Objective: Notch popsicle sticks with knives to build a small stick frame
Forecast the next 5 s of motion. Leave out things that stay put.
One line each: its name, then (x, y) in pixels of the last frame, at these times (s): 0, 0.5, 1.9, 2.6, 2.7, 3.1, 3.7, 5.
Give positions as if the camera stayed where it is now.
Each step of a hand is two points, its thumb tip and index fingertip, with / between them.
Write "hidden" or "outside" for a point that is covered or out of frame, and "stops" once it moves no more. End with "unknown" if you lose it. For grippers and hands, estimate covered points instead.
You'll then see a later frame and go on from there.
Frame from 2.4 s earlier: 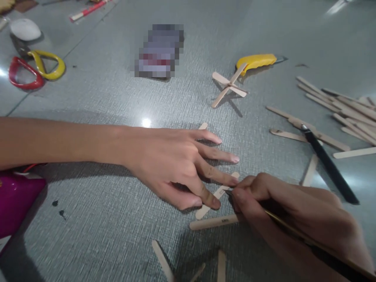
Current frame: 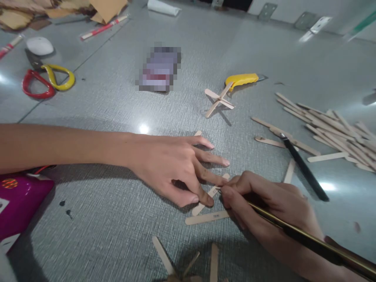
black and gold craft knife: (294, 232) (293, 234) (297, 234) (301, 233) (301, 232) (308, 237) (300, 233) (292, 231)
right hand: (233, 178)/(247, 200) (236, 180)/(252, 204) (236, 176)/(258, 205) (236, 176)/(252, 203) (236, 175)/(252, 202) (240, 177)/(255, 203) (236, 177)/(250, 202) (236, 177)/(255, 203)

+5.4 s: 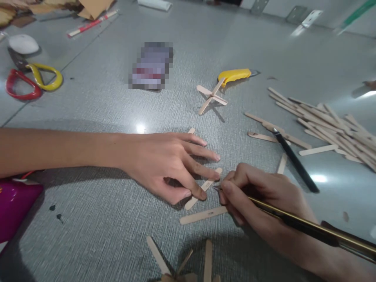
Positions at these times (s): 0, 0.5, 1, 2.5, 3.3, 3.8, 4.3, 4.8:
black and gold craft knife: (291, 220) (284, 205) hidden (277, 214) (280, 213) (279, 213) (281, 213) (275, 219)
popsicle stick with a small notch: (204, 188) (206, 193) (211, 185) stops
popsicle stick with a cut slot: (210, 213) (210, 213) (210, 213) (210, 213) (210, 213) (210, 213) (210, 213) (232, 238)
left hand: (202, 179)/(215, 192) (212, 173)/(210, 175) (213, 179)/(200, 180) (212, 166)/(213, 180) (213, 167)/(213, 177) (214, 167)/(214, 176) (215, 168)/(214, 174) (212, 166)/(215, 177)

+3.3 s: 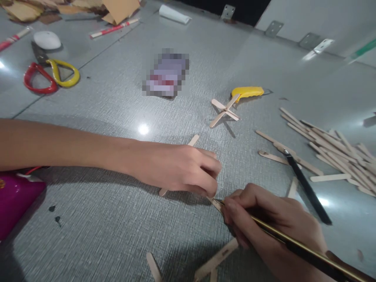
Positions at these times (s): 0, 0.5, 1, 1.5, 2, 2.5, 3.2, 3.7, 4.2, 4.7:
black and gold craft knife: (291, 244) (290, 245) (292, 245) (286, 251) (294, 244) (292, 247) (294, 254) (295, 255) (296, 257) (295, 263)
popsicle stick with a cut slot: (224, 253) (224, 253) (224, 253) (237, 266) (233, 267) stops
left hand: (220, 182)/(218, 192) (221, 183)/(219, 192) (222, 183)/(219, 189) (219, 181)/(220, 193) (220, 184)/(221, 193) (218, 182)/(218, 193) (208, 172)/(211, 190) (207, 170)/(209, 188) (206, 170)/(212, 190) (207, 171)/(207, 189)
right hand: (234, 190)/(248, 216) (235, 191)/(248, 218) (235, 190)/(247, 216) (234, 193)/(247, 218) (235, 190)/(247, 215) (234, 192)/(249, 218) (235, 193)/(252, 220) (236, 193)/(253, 221) (237, 195)/(254, 221) (238, 197)/(257, 222)

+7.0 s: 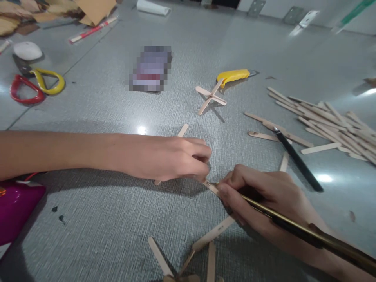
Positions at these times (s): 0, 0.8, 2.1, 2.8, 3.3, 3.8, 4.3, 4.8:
black and gold craft knife: (286, 222) (287, 222) (281, 203) (296, 211) (298, 221) (282, 215) (275, 219) (272, 215)
popsicle stick with a small notch: (212, 188) (213, 188) (221, 185) (212, 177) (215, 185) (211, 184) (211, 183) (207, 180)
left hand: (205, 159)/(206, 176) (204, 156)/(204, 176) (215, 191)/(217, 190) (214, 198)/(217, 185) (208, 195)/(225, 193) (205, 190)/(223, 193) (203, 190)/(223, 194) (196, 182)/(221, 193)
right hand: (232, 177)/(248, 198) (233, 177)/(252, 197) (246, 167)/(258, 189) (244, 172)/(258, 194) (239, 175)/(252, 195) (239, 176)/(250, 193) (241, 184)/(247, 194) (243, 184)/(249, 195)

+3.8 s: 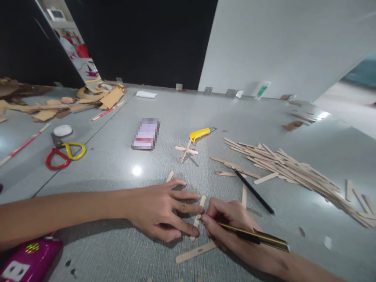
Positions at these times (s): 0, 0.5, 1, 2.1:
black and gold craft knife: (247, 233) (243, 239) (241, 235) (253, 221)
popsicle stick with a small notch: (198, 218) (198, 217) (196, 215) (179, 207)
left hand: (193, 223)/(208, 225) (192, 224)/(208, 226) (187, 219)/(208, 226) (195, 201)/(200, 208)
right hand: (215, 206)/(226, 220) (217, 212)/(225, 222) (217, 212)/(226, 221) (225, 190)/(229, 203)

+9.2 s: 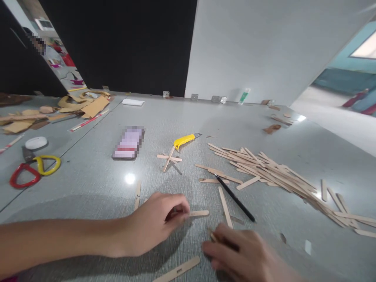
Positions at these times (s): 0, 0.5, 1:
black and gold craft knife: (222, 247) (232, 247) (244, 248)
popsicle stick with a small notch: (189, 214) (186, 204) (198, 215)
popsicle stick with a cut slot: (178, 270) (186, 252) (193, 236)
left hand: (201, 206)/(201, 212) (201, 195)/(201, 197) (205, 204)/(204, 206)

